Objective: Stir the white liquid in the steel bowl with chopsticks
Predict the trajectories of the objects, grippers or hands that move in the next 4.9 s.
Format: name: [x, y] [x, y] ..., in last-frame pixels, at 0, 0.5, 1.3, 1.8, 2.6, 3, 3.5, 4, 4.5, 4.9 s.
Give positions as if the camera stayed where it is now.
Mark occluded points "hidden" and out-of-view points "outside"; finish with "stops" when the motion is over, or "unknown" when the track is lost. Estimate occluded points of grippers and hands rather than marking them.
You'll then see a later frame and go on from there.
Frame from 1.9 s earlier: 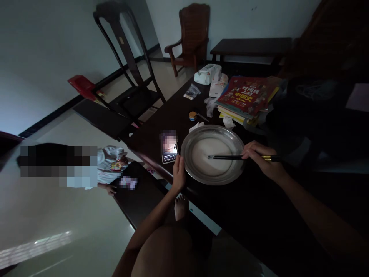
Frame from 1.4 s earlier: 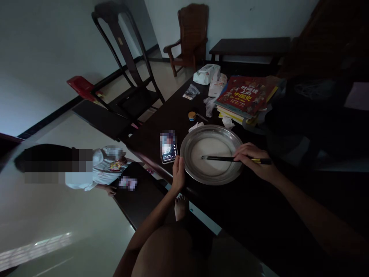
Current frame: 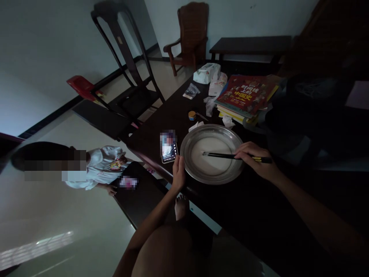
pair of black chopsticks with gold bands: [238, 157] [245, 159] [236, 159] [244, 155] [242, 160] [237, 157] [244, 156] [239, 161] [245, 156] [246, 157]

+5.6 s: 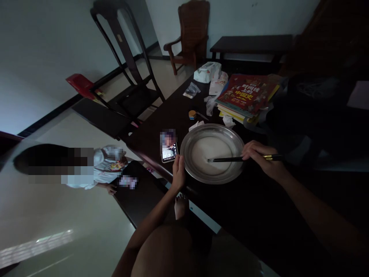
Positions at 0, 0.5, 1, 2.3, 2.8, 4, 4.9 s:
pair of black chopsticks with gold bands: [245, 158] [237, 157] [246, 158] [241, 156] [241, 160] [238, 155] [241, 161]

